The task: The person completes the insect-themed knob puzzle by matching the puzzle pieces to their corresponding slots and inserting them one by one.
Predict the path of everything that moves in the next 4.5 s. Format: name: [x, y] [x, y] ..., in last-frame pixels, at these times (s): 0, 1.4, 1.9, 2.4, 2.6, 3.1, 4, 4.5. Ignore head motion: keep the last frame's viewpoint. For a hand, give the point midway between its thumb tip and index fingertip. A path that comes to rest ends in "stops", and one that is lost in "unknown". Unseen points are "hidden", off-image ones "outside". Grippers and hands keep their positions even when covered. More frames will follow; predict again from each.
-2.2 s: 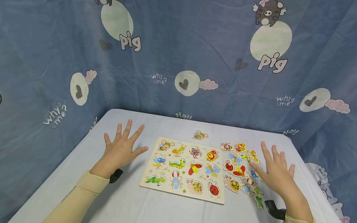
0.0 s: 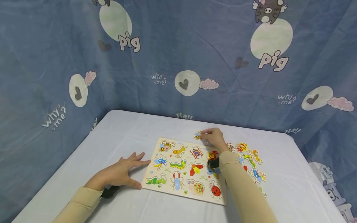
bee puzzle piece: [199, 136] [196, 134] [190, 135] [184, 136] [181, 137] [174, 140] [165, 145] [164, 146]
right hand: [195, 134] [191, 133] [185, 133] [179, 135] [176, 137] [170, 139] [161, 144] [160, 145]

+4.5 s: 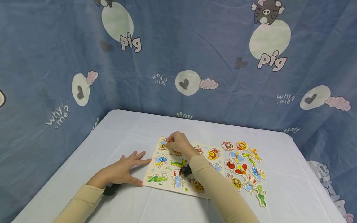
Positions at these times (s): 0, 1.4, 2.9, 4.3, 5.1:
right hand: [161, 144] [160, 144] [165, 139] [221, 137] [246, 149]

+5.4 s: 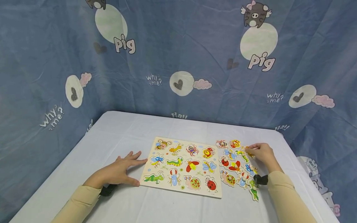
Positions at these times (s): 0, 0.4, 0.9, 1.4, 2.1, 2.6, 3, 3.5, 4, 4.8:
orange ant puzzle piece: [249, 152] [249, 151] [250, 150] [250, 150] [250, 149] [246, 144] [241, 140] [234, 136] [228, 134] [209, 135]
right hand: [242, 150] [244, 152] [245, 152] [246, 151] [246, 149] [242, 144] [236, 140] [230, 136] [223, 134] [205, 134]

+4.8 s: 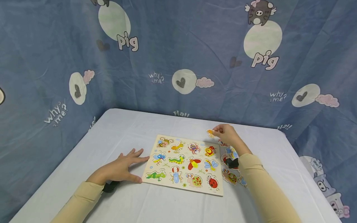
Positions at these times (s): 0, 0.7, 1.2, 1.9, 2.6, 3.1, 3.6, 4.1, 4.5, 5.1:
orange ant puzzle piece: [211, 133] [189, 140] [179, 146] stops
right hand: [207, 132] [184, 138] [174, 144] [172, 147] [172, 147] [172, 146] [180, 138] [195, 134] [205, 136] [215, 140]

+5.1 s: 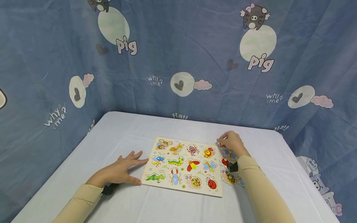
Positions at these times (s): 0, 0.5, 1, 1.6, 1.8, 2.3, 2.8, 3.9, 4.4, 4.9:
striped spider puzzle piece: [222, 144] [222, 144] [220, 143] [217, 140] [216, 140] [216, 141] [216, 141] [212, 139] [207, 140] [201, 144]
right hand: [213, 141] [218, 145] [216, 145] [213, 141] [212, 141] [212, 141] [212, 141] [208, 138] [203, 139] [197, 143]

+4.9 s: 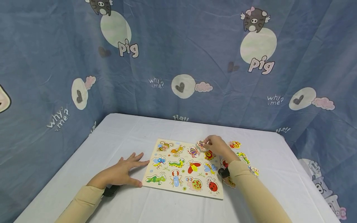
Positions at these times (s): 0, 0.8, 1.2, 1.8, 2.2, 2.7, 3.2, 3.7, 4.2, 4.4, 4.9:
striped spider puzzle piece: [202, 146] [194, 151] stops
right hand: [198, 145] [192, 150] [190, 152] [189, 152] [189, 152] [189, 152] [195, 147] [212, 139] [221, 140] [223, 142] [226, 145]

